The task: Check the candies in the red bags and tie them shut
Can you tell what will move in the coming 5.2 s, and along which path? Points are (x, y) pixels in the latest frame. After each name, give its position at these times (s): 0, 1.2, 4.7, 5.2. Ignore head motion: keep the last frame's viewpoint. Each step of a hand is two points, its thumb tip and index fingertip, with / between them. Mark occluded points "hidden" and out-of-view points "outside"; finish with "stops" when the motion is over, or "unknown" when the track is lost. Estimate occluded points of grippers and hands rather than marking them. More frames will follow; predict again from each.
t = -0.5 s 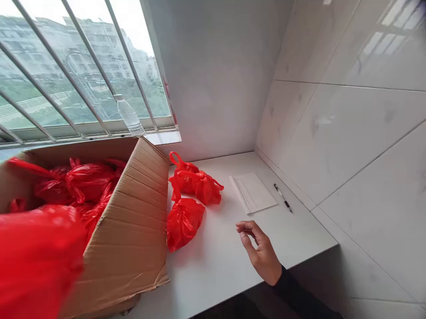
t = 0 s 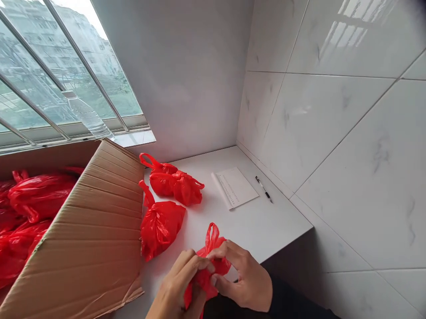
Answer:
red plastic bag of candies: (208, 266) (202, 256) (203, 279) (207, 279)
left hand: (203, 277)/(215, 276) (165, 274)/(167, 264) (176, 305)/(175, 284) (176, 303)/(174, 283)
right hand: (210, 283)/(207, 264) (241, 237)/(240, 223) unknown

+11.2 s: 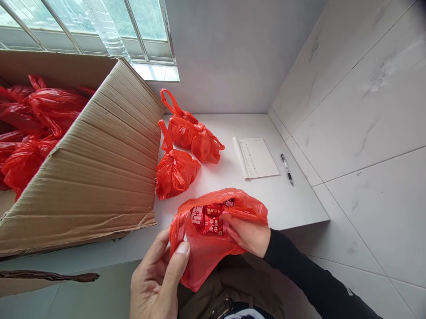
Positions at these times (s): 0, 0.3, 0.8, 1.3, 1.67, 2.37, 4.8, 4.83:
red plastic bag of candies: (213, 232) (214, 232) (215, 231) (218, 231) (219, 230) (212, 236) (202, 243) (203, 243)
left hand: (185, 246)/(179, 220) (186, 243)/(182, 219) (187, 245)/(183, 221) (187, 246)/(182, 220) (188, 244)/(183, 219) (181, 253)/(174, 226) (168, 262)/(166, 246) (169, 262)/(166, 245)
right hand: (228, 227)/(218, 219) (230, 216)/(225, 206) (233, 208)/(228, 206) (230, 220)/(228, 211) (234, 222)/(229, 222) unknown

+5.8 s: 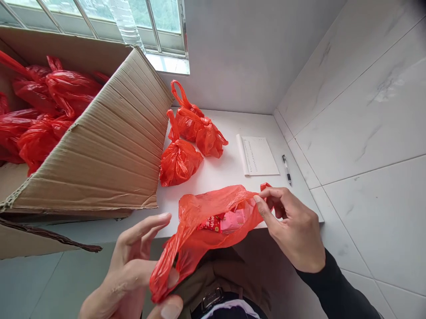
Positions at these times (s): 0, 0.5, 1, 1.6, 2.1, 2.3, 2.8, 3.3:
red plastic bag of candies: (212, 223) (233, 210) (218, 218) (213, 210) (215, 224) (215, 224) (216, 215) (218, 215)
left hand: (172, 285)/(173, 289) (195, 231)/(176, 198) (238, 204)/(239, 215) (216, 221)/(227, 220) (202, 217)/(219, 198) (200, 218)/(210, 191) (209, 227)/(213, 207) (210, 214)/(218, 206)
right hand: (261, 200)/(263, 196) (281, 213)/(277, 207) (240, 212)/(226, 187) (228, 197)/(214, 183) (215, 200)/(213, 205) (216, 195)/(217, 203) (238, 188)/(239, 197) (235, 192)/(235, 201)

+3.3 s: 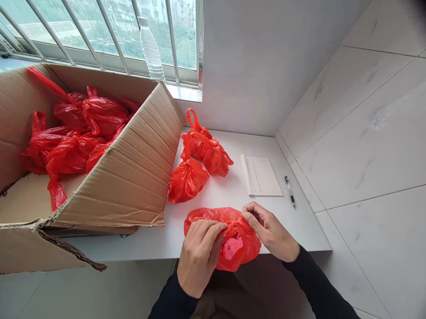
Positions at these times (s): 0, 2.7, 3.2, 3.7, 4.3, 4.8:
red plastic bag of candies: (228, 236) (220, 188) stops
red plastic bag of candies: hidden (77, 229) hidden (221, 257) (215, 226) (215, 224)
left hand: (220, 234)/(228, 227) (208, 222)/(213, 212) (193, 227)/(198, 213) (203, 238)/(201, 218) (192, 227)/(190, 215) (191, 219)/(192, 218)
right hand: (245, 213)/(244, 222) (48, 233)/(68, 216) outside (213, 228)/(212, 233) (254, 212)/(251, 211) (242, 217)/(240, 216)

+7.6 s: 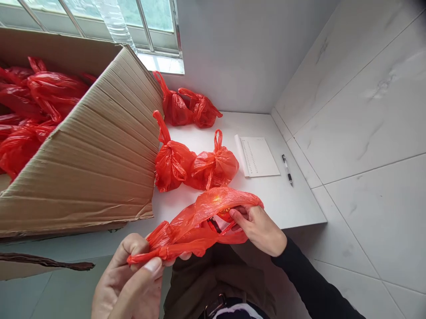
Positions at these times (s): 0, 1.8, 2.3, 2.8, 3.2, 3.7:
red plastic bag of candies: (206, 222) (207, 231) (219, 226) (215, 226) (208, 231) (208, 236)
right hand: (230, 210)/(225, 216) (250, 210)/(248, 196) (256, 200)/(254, 197) (268, 191)/(266, 190) (244, 207)/(246, 206) (220, 238)/(226, 235)

